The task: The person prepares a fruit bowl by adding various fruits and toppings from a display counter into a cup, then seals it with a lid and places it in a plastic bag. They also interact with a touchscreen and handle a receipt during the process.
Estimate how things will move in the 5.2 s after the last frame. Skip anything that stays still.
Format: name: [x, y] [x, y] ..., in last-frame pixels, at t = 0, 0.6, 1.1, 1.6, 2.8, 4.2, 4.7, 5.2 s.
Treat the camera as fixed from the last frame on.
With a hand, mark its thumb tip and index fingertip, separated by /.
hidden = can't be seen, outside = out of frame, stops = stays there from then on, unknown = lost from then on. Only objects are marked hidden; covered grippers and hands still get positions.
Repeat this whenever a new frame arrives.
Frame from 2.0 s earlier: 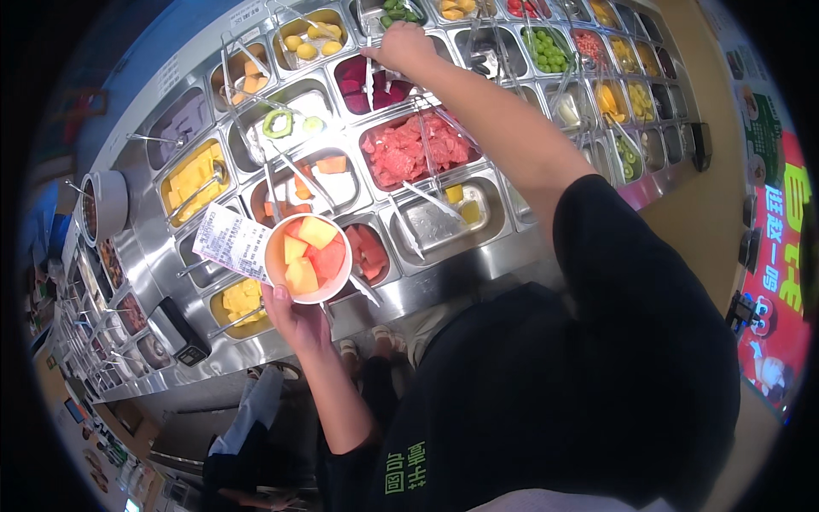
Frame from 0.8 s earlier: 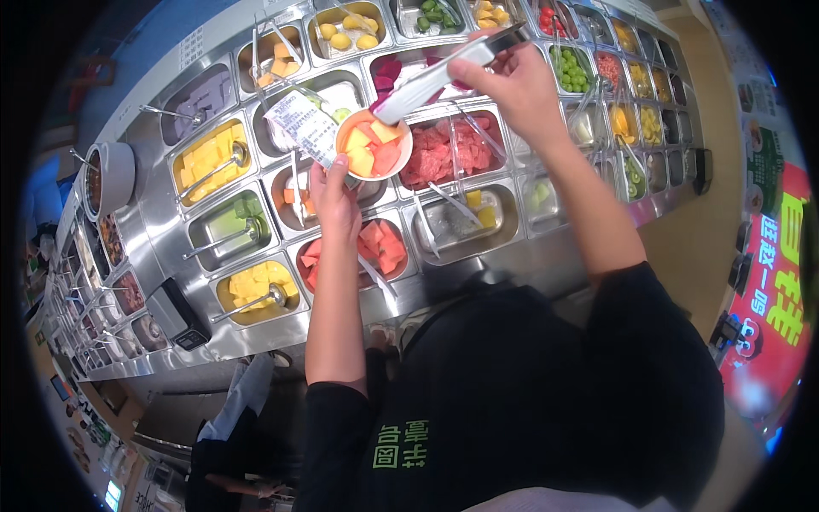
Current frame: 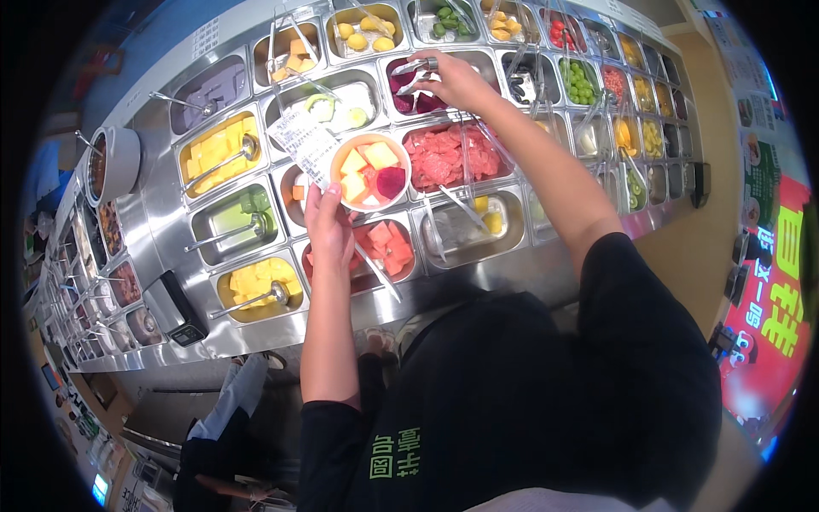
green and white paper cup of fruit: [371, 172] [373, 184] [382, 180] [400, 160] [365, 175] [360, 175] [345, 183] [336, 186]
printed paper receipt: [307, 142] [300, 144] [310, 134] [328, 121] [302, 137] [298, 140] [283, 148] [275, 155]
metal serving tongs: [417, 74] [424, 66] [456, 59] [458, 121] [506, 59] [470, 48] [463, 54] [453, 48]
left hand: [332, 184]/[330, 170] [331, 197]/[326, 166] [339, 190]/[334, 161] [363, 167]/[355, 144] [330, 187]/[326, 161] [324, 187]/[321, 163] [303, 197]/[308, 174] [300, 201]/[299, 177]
right hand: [414, 86]/[413, 60] [428, 71]/[430, 50] [473, 62]/[479, 40] [482, 130]/[485, 87] [501, 60]/[523, 50] [466, 37]/[499, 32] [457, 36]/[494, 31] [447, 40]/[476, 29]

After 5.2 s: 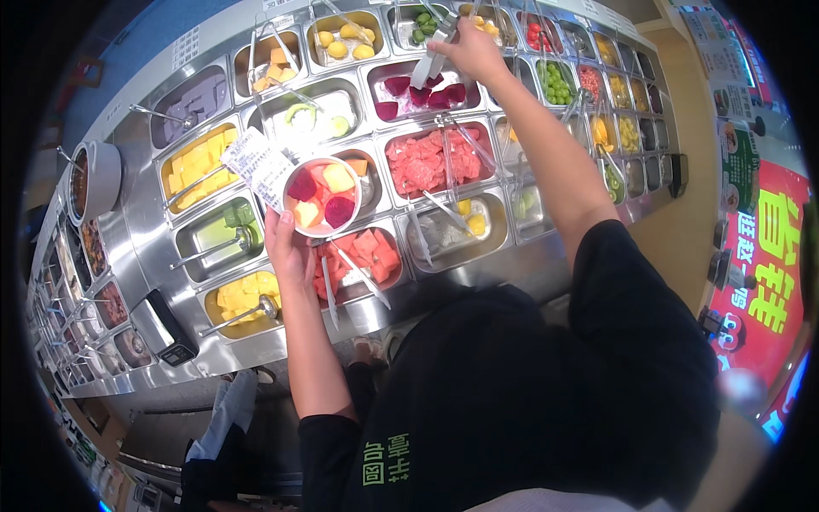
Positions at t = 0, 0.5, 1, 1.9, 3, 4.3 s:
green and white paper cup of fruit: [321, 196] [335, 186] [357, 155] [354, 161] [352, 329] [226, 471]
printed paper receipt: [260, 166] [271, 159] [292, 130] [285, 140] [248, 302] [157, 455]
metal serving tongs: [434, 54] [432, 81] [419, 103] [430, 67] [406, 87] [406, 87]
left hand: [287, 212]/[284, 189] [299, 199]/[295, 179] [322, 166]/[317, 152] [318, 175]/[317, 161] [317, 369]/[281, 295] [211, 495]/[181, 442]
right hand: [429, 46]/[456, 35] [430, 80]/[447, 65] [436, 115]/[430, 70] [445, 62]/[450, 30] [438, 102]/[458, 87] [338, 313]/[351, 292]

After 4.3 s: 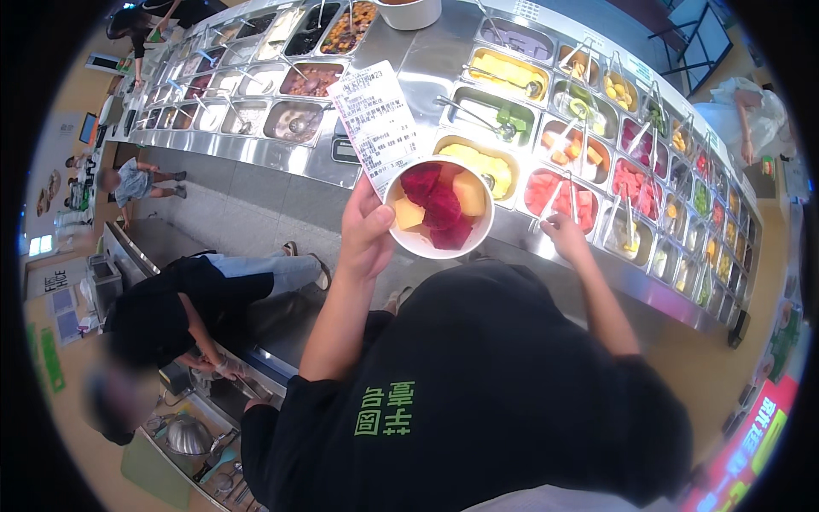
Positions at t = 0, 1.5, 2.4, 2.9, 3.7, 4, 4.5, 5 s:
green and white paper cup of fruit: [439, 207] [243, 166] [265, 174] [275, 170] [274, 169] [265, 163] [259, 159] [212, 135]
printed paper receipt: [379, 124] [217, 137] hidden hidden hidden [234, 134] [231, 132] [198, 121]
left hand: [391, 208]/[395, 157] [214, 169]/[228, 142] unknown
right hand: [542, 224]/[550, 222] [296, 159]/[307, 149] [282, 174]/[294, 145] [294, 172]/[305, 143] [293, 171]/[304, 141] [291, 169]/[303, 139] [282, 164]/[296, 135] [246, 128]/[257, 117]

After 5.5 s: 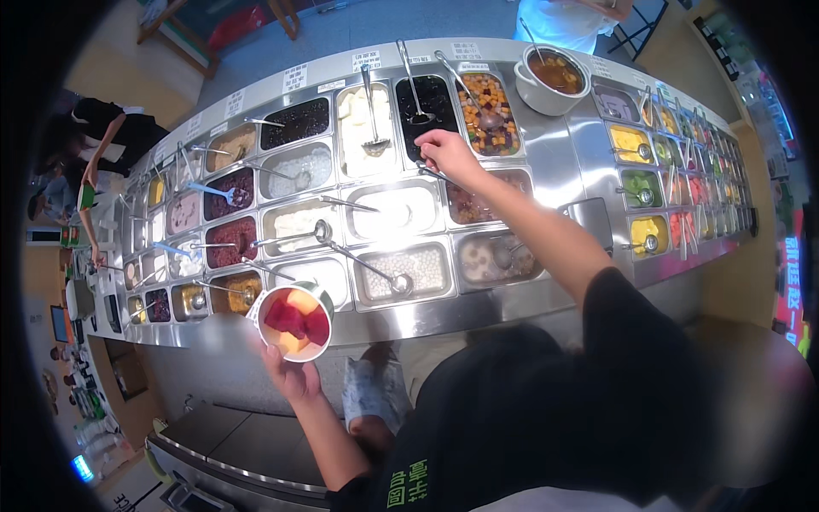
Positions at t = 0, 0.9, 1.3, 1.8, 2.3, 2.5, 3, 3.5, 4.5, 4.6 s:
green and white paper cup of fruit: [294, 321] [259, 311] [258, 300] [272, 296] [310, 262] [325, 229] [334, 197] [347, 175] [369, 153] [370, 152]
printed paper receipt: [257, 311] [233, 289] [231, 270] [240, 265] [268, 243] [282, 223] [295, 205] [311, 186] [334, 164] [334, 162]
perforated metal ladle: [371, 113] [383, 115] [378, 122] [388, 169] [411, 140] [404, 134] [403, 124] [393, 102] [354, 140] [355, 139]
left hand: [271, 350]/[266, 319] [226, 315]/[239, 292] [221, 306]/[231, 279] [235, 307]/[242, 268] [278, 271]/[271, 239] [294, 237]/[282, 219] [309, 206]/[305, 199] [325, 181]/[321, 178] [344, 154]/[342, 155] [344, 154]/[342, 155]
right hand: [422, 148]/[416, 146] [372, 99]/[383, 96] [382, 116]/[390, 114] [416, 216]/[402, 204] [427, 125]/[425, 130] [425, 121]/[422, 123] [431, 107]/[426, 111] [449, 82]/[448, 81] [401, 231]/[377, 192] [402, 230]/[378, 191]

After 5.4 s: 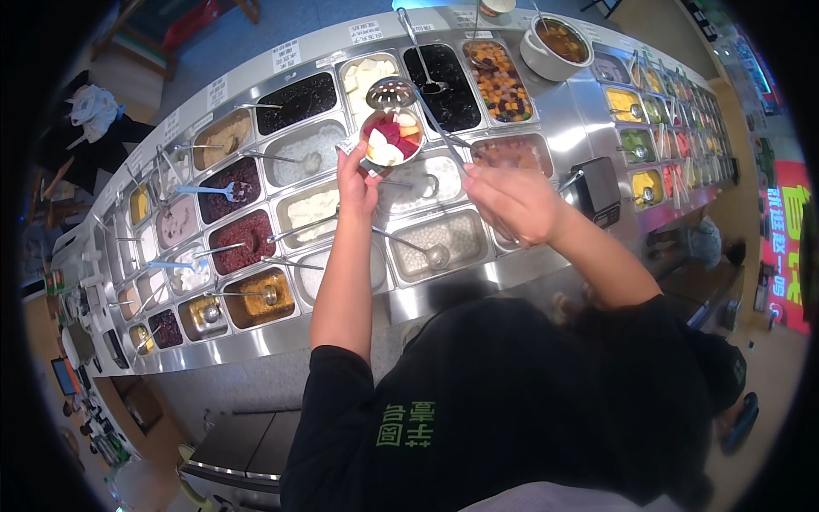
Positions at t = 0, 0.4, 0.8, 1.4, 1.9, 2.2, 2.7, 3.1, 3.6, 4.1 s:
green and white paper cup of fruit: [392, 140] [376, 156] [341, 187] [351, 188] [354, 186] [355, 185] [354, 184] [360, 164] [371, 143] [380, 150]
printed paper receipt: [349, 146] [336, 164] [303, 200] [311, 198] [313, 197] [314, 197] [314, 195] [320, 178] [333, 162] [339, 165]
perforated metal ladle: [433, 124] [450, 86] [413, 132] [422, 129] [420, 131] [412, 147] [436, 112] [454, 95] [422, 136] [415, 139]
left hand: [362, 144]/[362, 136] [344, 163]/[343, 156] [315, 197]/[313, 189] [325, 200]/[320, 191] [328, 197]/[323, 188] [328, 198]/[323, 189] [328, 196]/[324, 187] [335, 174]/[330, 167] [352, 158]/[343, 150] [357, 166]/[349, 154]
right hand: [487, 192]/[475, 176] [486, 103]/[480, 93] [424, 148]/[417, 140] [432, 135]/[431, 129] [436, 153]/[425, 143] [435, 173]/[421, 165] [461, 97]/[457, 99] [509, 94]/[499, 89] [463, 211]/[457, 199] [465, 214]/[457, 199]

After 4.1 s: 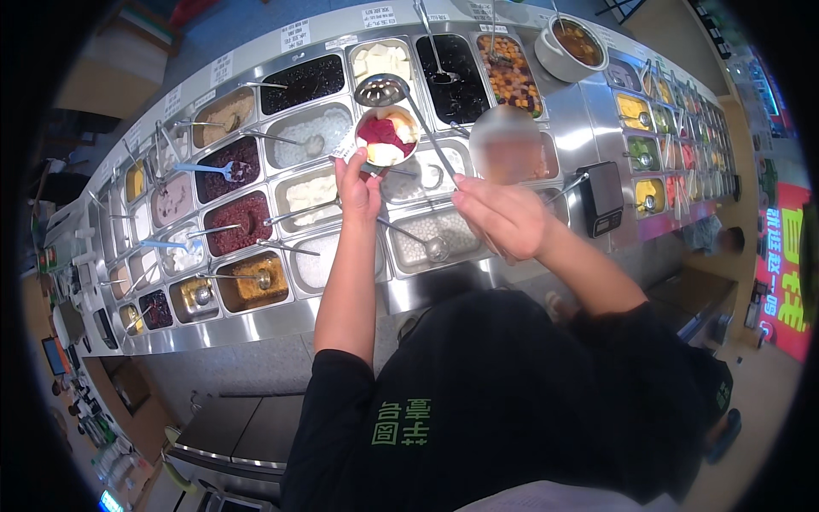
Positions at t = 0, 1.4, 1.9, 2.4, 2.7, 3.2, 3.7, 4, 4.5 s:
green and white paper cup of fruit: [386, 137] [388, 122] [327, 202] [275, 349] [232, 394] [166, 403] [127, 397] [111, 381] [90, 343]
printed paper receipt: [343, 150] [339, 136] [287, 221] [249, 368] [204, 393] [159, 417] [123, 411] [108, 391] [85, 346]
perforated metal ladle: [425, 128] [427, 119] [382, 62] [404, 74] [376, 78] [376, 78] hidden hidden hidden
left hand: [362, 151]/[354, 139] [358, 134]/[354, 124] [302, 223]/[303, 203] [258, 382]/[254, 356] [223, 420]/[223, 394] [157, 424]/[155, 403] [128, 412]/[126, 398] [113, 392]/[111, 382] [88, 347]/[91, 341]
right hand: [475, 209]/[469, 192] [481, 228]/[468, 210] [368, 49]/[375, 48] [361, 23]/[364, 25] [391, 88]/[392, 81] [205, 368]/[208, 364] [128, 398]/[132, 396] [118, 383]/[120, 382] [95, 344]/[97, 345]

